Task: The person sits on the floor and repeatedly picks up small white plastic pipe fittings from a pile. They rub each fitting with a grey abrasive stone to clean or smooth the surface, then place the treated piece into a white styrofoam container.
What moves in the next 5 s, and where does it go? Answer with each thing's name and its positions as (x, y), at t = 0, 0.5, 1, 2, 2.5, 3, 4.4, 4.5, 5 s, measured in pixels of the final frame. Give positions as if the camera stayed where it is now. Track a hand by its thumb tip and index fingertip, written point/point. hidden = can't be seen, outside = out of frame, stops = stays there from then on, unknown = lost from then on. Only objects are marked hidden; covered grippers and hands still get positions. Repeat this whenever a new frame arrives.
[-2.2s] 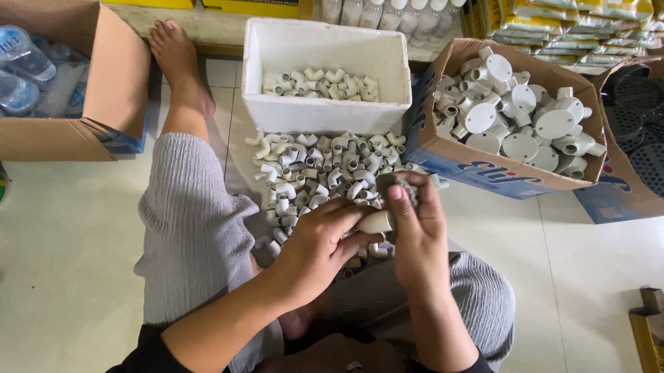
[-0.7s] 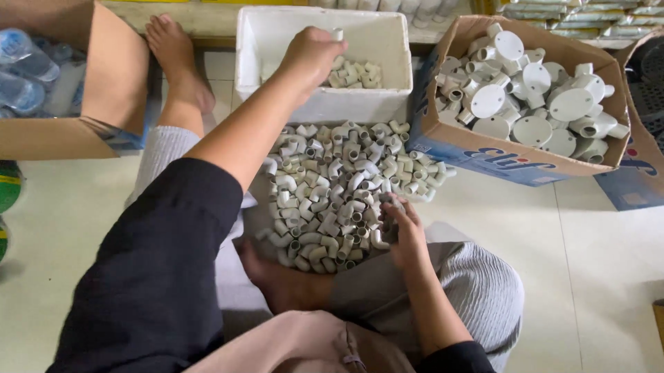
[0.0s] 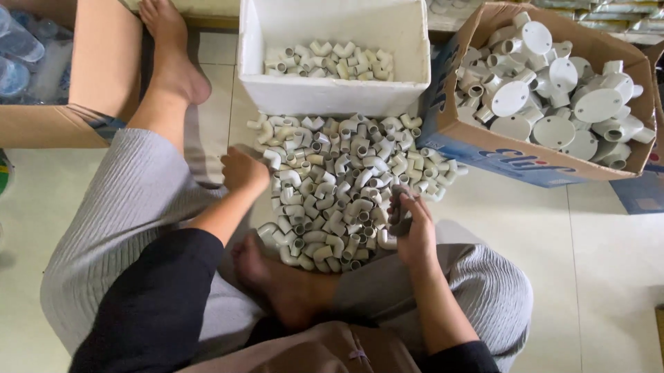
grey scrubbing cloth: (399, 211) (400, 212) (406, 215) (372, 219) (404, 194) (381, 212) (382, 204) stops
white plastic elbow fitting: hidden hidden (355, 207) (345, 203) (348, 194) (360, 210) (355, 197) (358, 195) (363, 203)
left hand: (256, 161)/(237, 156) (278, 230)/(272, 227) (356, 224)/(348, 201) (341, 189)/(362, 225) (332, 185)/(350, 189) (353, 223)/(352, 204) (336, 188)/(349, 201) (329, 175)/(345, 194) (362, 200)/(368, 184)
right hand: (404, 196)/(401, 190) (404, 197)/(401, 192) (418, 210)/(402, 189) (349, 215)/(355, 214) (407, 201)/(398, 173) (370, 214)/(396, 171) (354, 209)/(362, 176) (358, 205)/(377, 174) (385, 225)/(383, 183)

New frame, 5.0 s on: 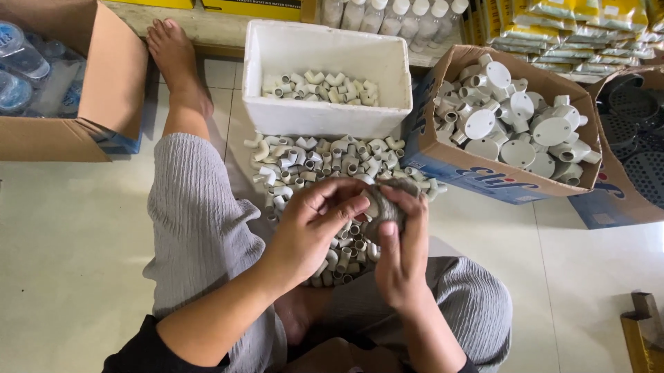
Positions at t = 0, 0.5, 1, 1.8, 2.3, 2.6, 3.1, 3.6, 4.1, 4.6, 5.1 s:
grey scrubbing cloth: (387, 205) (393, 213) (386, 213) (344, 198) (356, 195) (359, 194) (358, 195) (370, 182) (348, 196) (359, 185) (364, 205)
white plastic elbow fitting: (368, 205) (366, 193) (388, 247) (325, 208) (291, 59) hidden hidden hidden hidden hidden hidden
white plastic elbow fitting: hidden hidden hidden hidden hidden hidden (339, 144) (340, 145) (333, 177) (341, 174) (351, 178)
left hand: (369, 201)/(373, 189) (370, 208)/(365, 184) (387, 259)/(398, 234) (317, 191)/(322, 220) (293, 64)/(277, 51) (329, 149)/(330, 144) (328, 153)/(330, 155) (338, 153)/(339, 144) (339, 188)/(335, 177) (338, 185)/(331, 169) (348, 189)/(343, 178)
right hand: (388, 223)/(385, 189) (394, 214)/(403, 187) (383, 215)/(376, 209) (349, 187)/(332, 188) (345, 189)/(349, 193) (348, 186)/(349, 189) (345, 189)/(346, 190) (377, 169)/(363, 168) (344, 201)/(345, 170) (361, 188)/(356, 169) (373, 181)/(349, 180)

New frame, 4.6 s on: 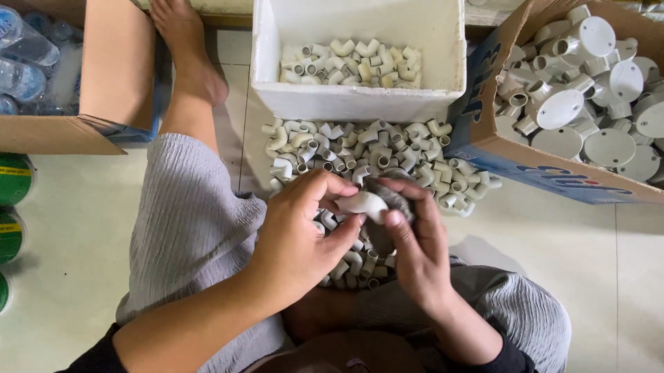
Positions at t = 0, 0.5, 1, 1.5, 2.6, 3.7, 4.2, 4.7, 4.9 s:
grey scrubbing cloth: (388, 210) (395, 232) (418, 256) (392, 210) (392, 253) (410, 238) (420, 232) (410, 215) (397, 216)
white plastic elbow fitting: (364, 204) (376, 215) (385, 230) (367, 213) (396, 204) (385, 218) (391, 208) (386, 212) (375, 210)
left hand: (360, 216)/(351, 198) (372, 227)/(365, 216) (381, 247)/(374, 224) (376, 234)/(368, 213) (382, 215)/(390, 178) (374, 234)/(384, 208) (384, 223)/(384, 198) (374, 216)/(388, 195) (376, 228)/(386, 217)
right hand: (391, 216)/(386, 187) (407, 205)/(378, 196) (400, 214)/(381, 256) (420, 227)/(387, 198) (409, 219)/(390, 183) (397, 238)/(385, 211) (424, 188)/(403, 250) (417, 232)/(399, 197) (393, 220)/(382, 205)

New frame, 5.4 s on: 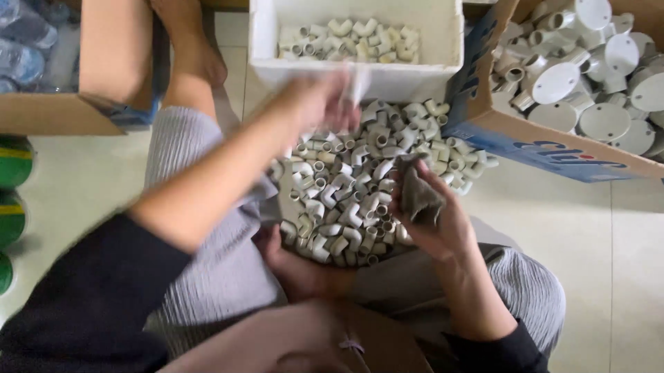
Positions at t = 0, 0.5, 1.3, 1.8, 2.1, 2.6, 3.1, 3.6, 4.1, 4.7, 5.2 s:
grey scrubbing cloth: (418, 194) (423, 196) (351, 237) (350, 257) (351, 267) (371, 260) (375, 318) (396, 282) (362, 289) (335, 285) (340, 285)
white plastic elbow fitting: hidden hidden hidden (326, 240) (327, 263) (327, 256) (341, 289) (345, 261) (351, 257) (319, 257) (326, 256)
left hand: (352, 77)/(354, 98) (293, 176)/(288, 179) (336, 243)/(344, 231) (309, 242)/(327, 248) (337, 281)/(332, 259) (328, 274)/(329, 249) (346, 303)/(342, 271) (339, 284)/(322, 259) (341, 272)/(328, 267) (317, 260)/(323, 248) (336, 271)/(332, 247)
right hand: (421, 164)/(402, 173) (423, 194)/(416, 179) (370, 251)/(352, 213) (358, 259)/(355, 212) (364, 249)/(346, 231) (349, 287)/(370, 250) (366, 290)/(341, 262) (364, 269)/(349, 243) (387, 249)/(352, 228) (350, 267)/(339, 235) (337, 285)/(344, 245)

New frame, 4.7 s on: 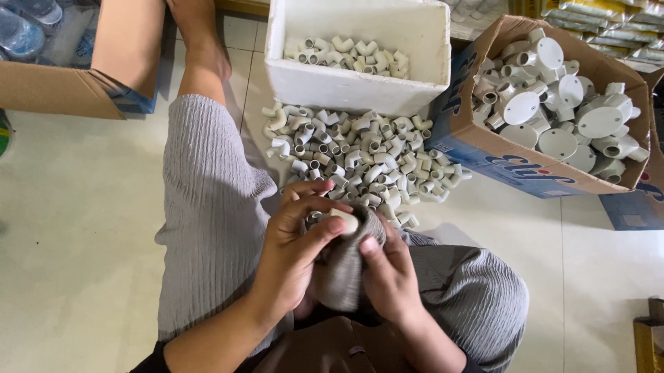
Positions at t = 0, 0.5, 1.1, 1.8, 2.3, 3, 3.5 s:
grey scrubbing cloth: (348, 256) (357, 250) (363, 246) (396, 194) (407, 190) (444, 194) (426, 206)
left hand: (343, 222)/(346, 214) (359, 233)/(355, 212) (341, 210)/(354, 202) (391, 8)/(364, 30) (395, 208)/(390, 199) (365, 194)/(369, 189) (368, 207)/(357, 201)
right hand: (364, 238)/(350, 213) (356, 249)/(361, 216) (365, 243)/(372, 219) (403, 195)/(411, 163) (422, 193)/(426, 166) (444, 184)/(440, 189) (430, 185)/(427, 185)

